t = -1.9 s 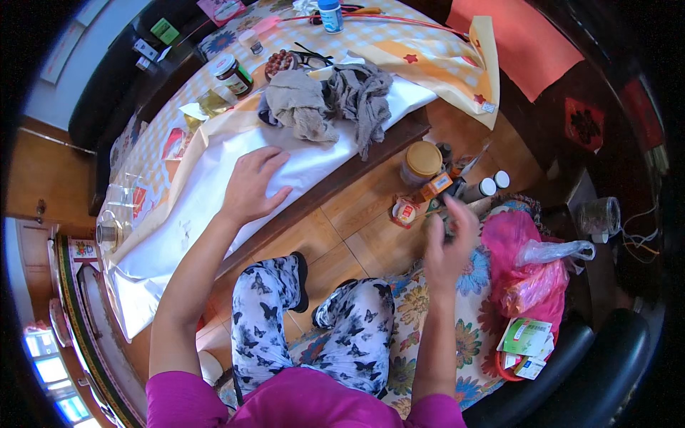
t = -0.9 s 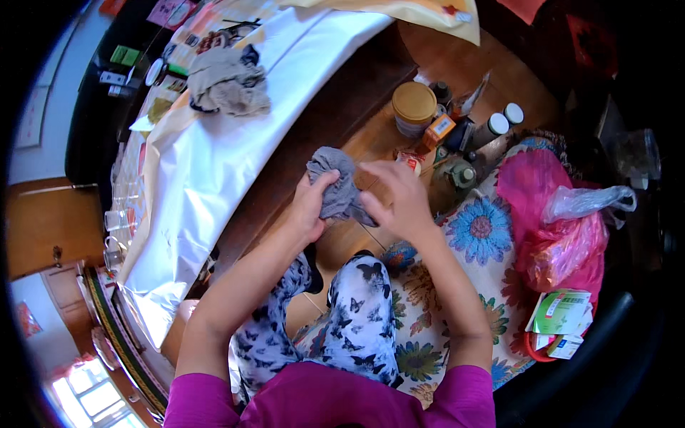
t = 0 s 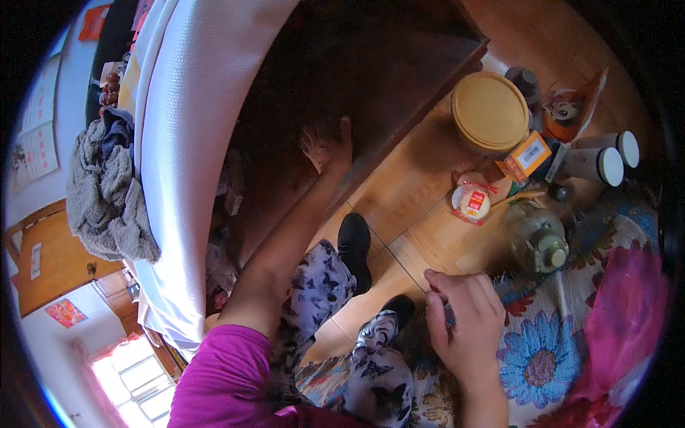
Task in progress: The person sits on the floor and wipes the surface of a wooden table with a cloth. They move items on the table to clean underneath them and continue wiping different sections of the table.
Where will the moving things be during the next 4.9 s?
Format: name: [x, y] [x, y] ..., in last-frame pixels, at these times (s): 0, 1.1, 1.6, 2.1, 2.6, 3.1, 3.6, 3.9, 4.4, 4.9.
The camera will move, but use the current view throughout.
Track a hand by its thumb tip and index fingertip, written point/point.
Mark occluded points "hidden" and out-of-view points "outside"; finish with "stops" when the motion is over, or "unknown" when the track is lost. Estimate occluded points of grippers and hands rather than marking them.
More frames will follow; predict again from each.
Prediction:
gray wiping cloth: [324, 139] [308, 151] stops
small brown shell scraps: hidden hidden hidden [372, 190] [346, 297] [231, 357] [259, 343] hidden hidden hidden
left hand: [334, 121]/[308, 119] [260, 76]/[255, 75] [247, 113]/[254, 106] [328, 170]/[362, 144] [309, 283]/[363, 239] [204, 340]/[226, 334] [250, 336]/[251, 334] [224, 351]/[238, 347] [269, 337]/[265, 326] [306, 213]/[301, 193]
right hand: [432, 296]/[432, 278] [442, 330]/[443, 303] [451, 313]/[450, 295] [466, 291]/[468, 276] [468, 274]/[468, 261] [489, 248]/[488, 235] [525, 306]/[531, 292] [533, 325]/[539, 309] [514, 315]/[519, 306] [512, 272]/[515, 258]

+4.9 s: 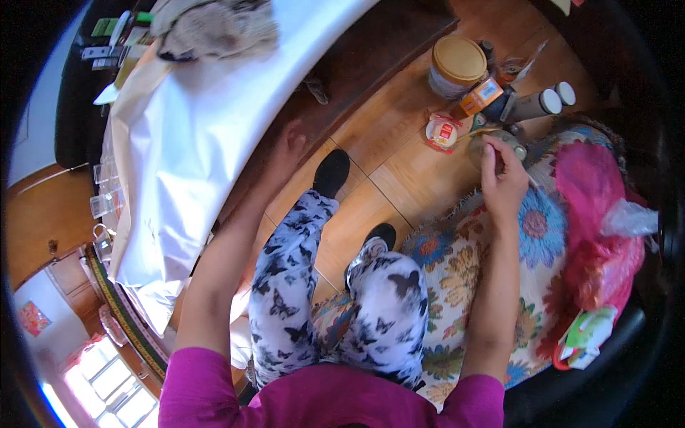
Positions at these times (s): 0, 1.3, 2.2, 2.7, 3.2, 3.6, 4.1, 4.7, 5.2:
gray wiping cloth: [312, 88] [347, 66] [360, 54] [367, 48] [388, 29] [403, 17] [344, 50] [396, 40] [414, 15]
left hand: [297, 137]/[292, 121] [336, 71]/[339, 57] [281, 14]/[280, 3] [350, 58]/[353, 44] [363, 10]/outside [398, 30]/[404, 19] [337, 58]/[339, 43] [387, 54]/[401, 44] [399, 33]/[417, 22]
right hand: [486, 146]/[486, 138] [468, 180]/[466, 167] [472, 178]/[466, 167] [468, 178]/[463, 167] [457, 185]/[457, 168] [456, 182]/[459, 165] [454, 178]/[455, 163] stops

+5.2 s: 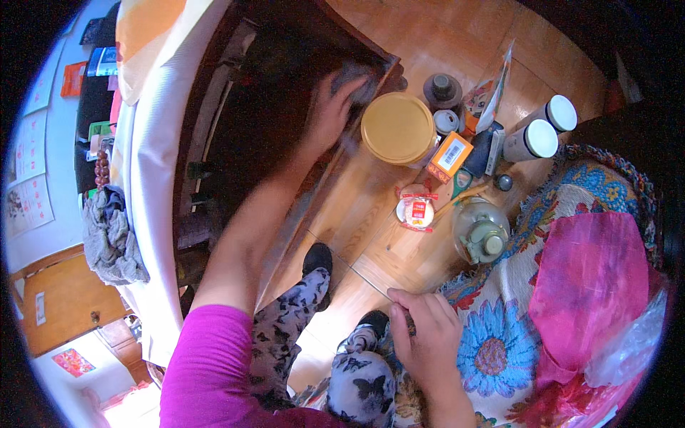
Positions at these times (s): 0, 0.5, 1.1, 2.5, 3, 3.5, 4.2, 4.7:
gray wiping cloth: [349, 81] [330, 116] [371, 43] [303, 68] [372, 64] [370, 64] [325, 156] [360, 80]
left hand: [347, 105]/[361, 85] [328, 125]/[337, 104] [372, 62]/[378, 39] [315, 48]/[305, 38] [375, 79]/[381, 64] [380, 75]/[386, 63] [325, 168]/[331, 156] [360, 91]/[366, 82]
right hand: [394, 310]/[396, 294] [396, 312]/[398, 296] [394, 315]/[398, 299] [388, 321]/[390, 300] [386, 313]/[384, 297] [387, 318]/[389, 300] [378, 317]/[381, 299] [386, 317]/[387, 298]

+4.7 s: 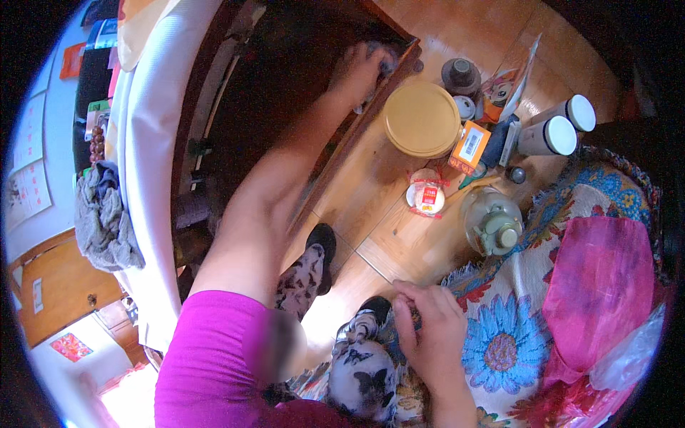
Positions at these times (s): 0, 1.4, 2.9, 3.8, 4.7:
gray wiping cloth: [376, 60] [304, 168] [282, 164] [324, 148] [314, 162]
left hand: [375, 71]/[381, 62] [300, 165]/[308, 158] [278, 158]/[282, 141] [317, 167]/[329, 151] [309, 169]/[317, 158]

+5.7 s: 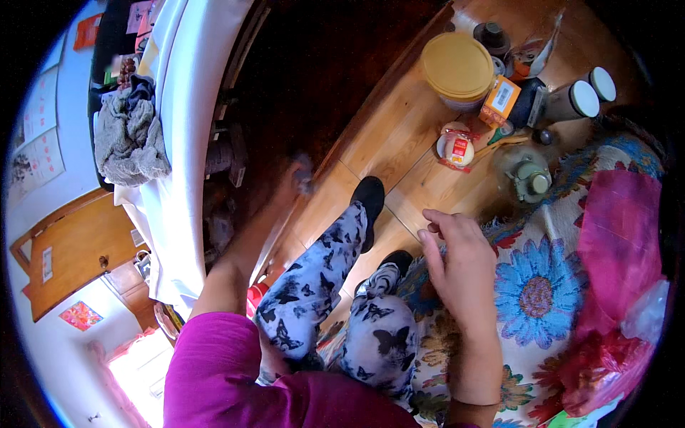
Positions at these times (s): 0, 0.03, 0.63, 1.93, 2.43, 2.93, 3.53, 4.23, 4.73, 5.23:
gray wiping cloth: [302, 174] [295, 180] [367, 71] [378, 4] [397, 41] [326, 109] [396, 50] [362, 70] stops
plastic tub with yellow lid: [458, 70] [458, 70] [458, 70] [458, 70] [458, 70] [458, 70] [458, 70] [458, 70] [448, 69] outside
left hand: [304, 170]/[312, 158] [298, 177]/[305, 166] [365, 89]/[375, 71] [374, 16]/outside [381, 53]/[395, 38] [307, 115]/[316, 95] [384, 65]/[404, 51] [395, 76]/[369, 23] [435, 94]/[437, 13] unknown
right hand: [425, 236]/[434, 218] [425, 237]/[433, 218] [421, 240]/[430, 220] [408, 240]/[418, 215] [416, 246]/[427, 220] [417, 235]/[428, 215] [421, 244]/[433, 221] [418, 238]/[429, 217] [416, 238]/[428, 212] [415, 244]/[427, 220]

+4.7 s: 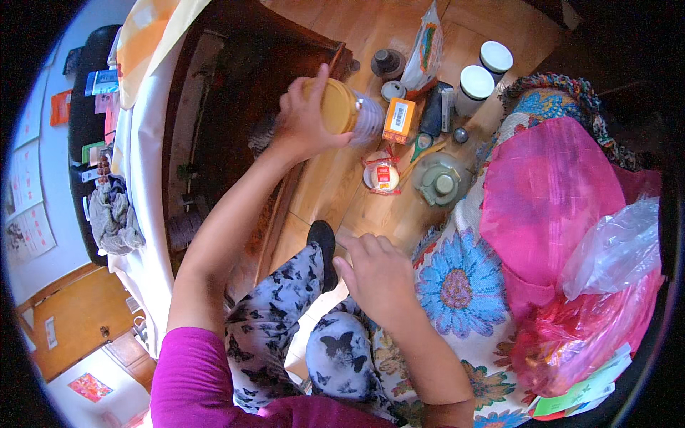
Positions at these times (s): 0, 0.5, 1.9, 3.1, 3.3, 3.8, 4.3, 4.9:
gray wiping cloth: [262, 135] [262, 135] [278, 132] [297, 169] [330, 102] [360, 60] [357, 53] [351, 81]
plastic tub with yellow lid: [345, 111] [383, 0] [400, 34] stops
left hand: [344, 135]/[324, 65] [380, 6]/outside [278, 140]/[271, 127] [297, 195]/[300, 185] [324, 125]/[334, 116] [360, 59]/[361, 51] [357, 73]/[367, 60] [356, 95]/[360, 88]
right hand: [340, 263]/[346, 239] [341, 269]/[347, 246] [341, 270]/[347, 244] [344, 270]/[352, 244] [342, 275]/[350, 247] [339, 284]/[347, 253] [346, 283]/[354, 249] [344, 281]/[353, 249]

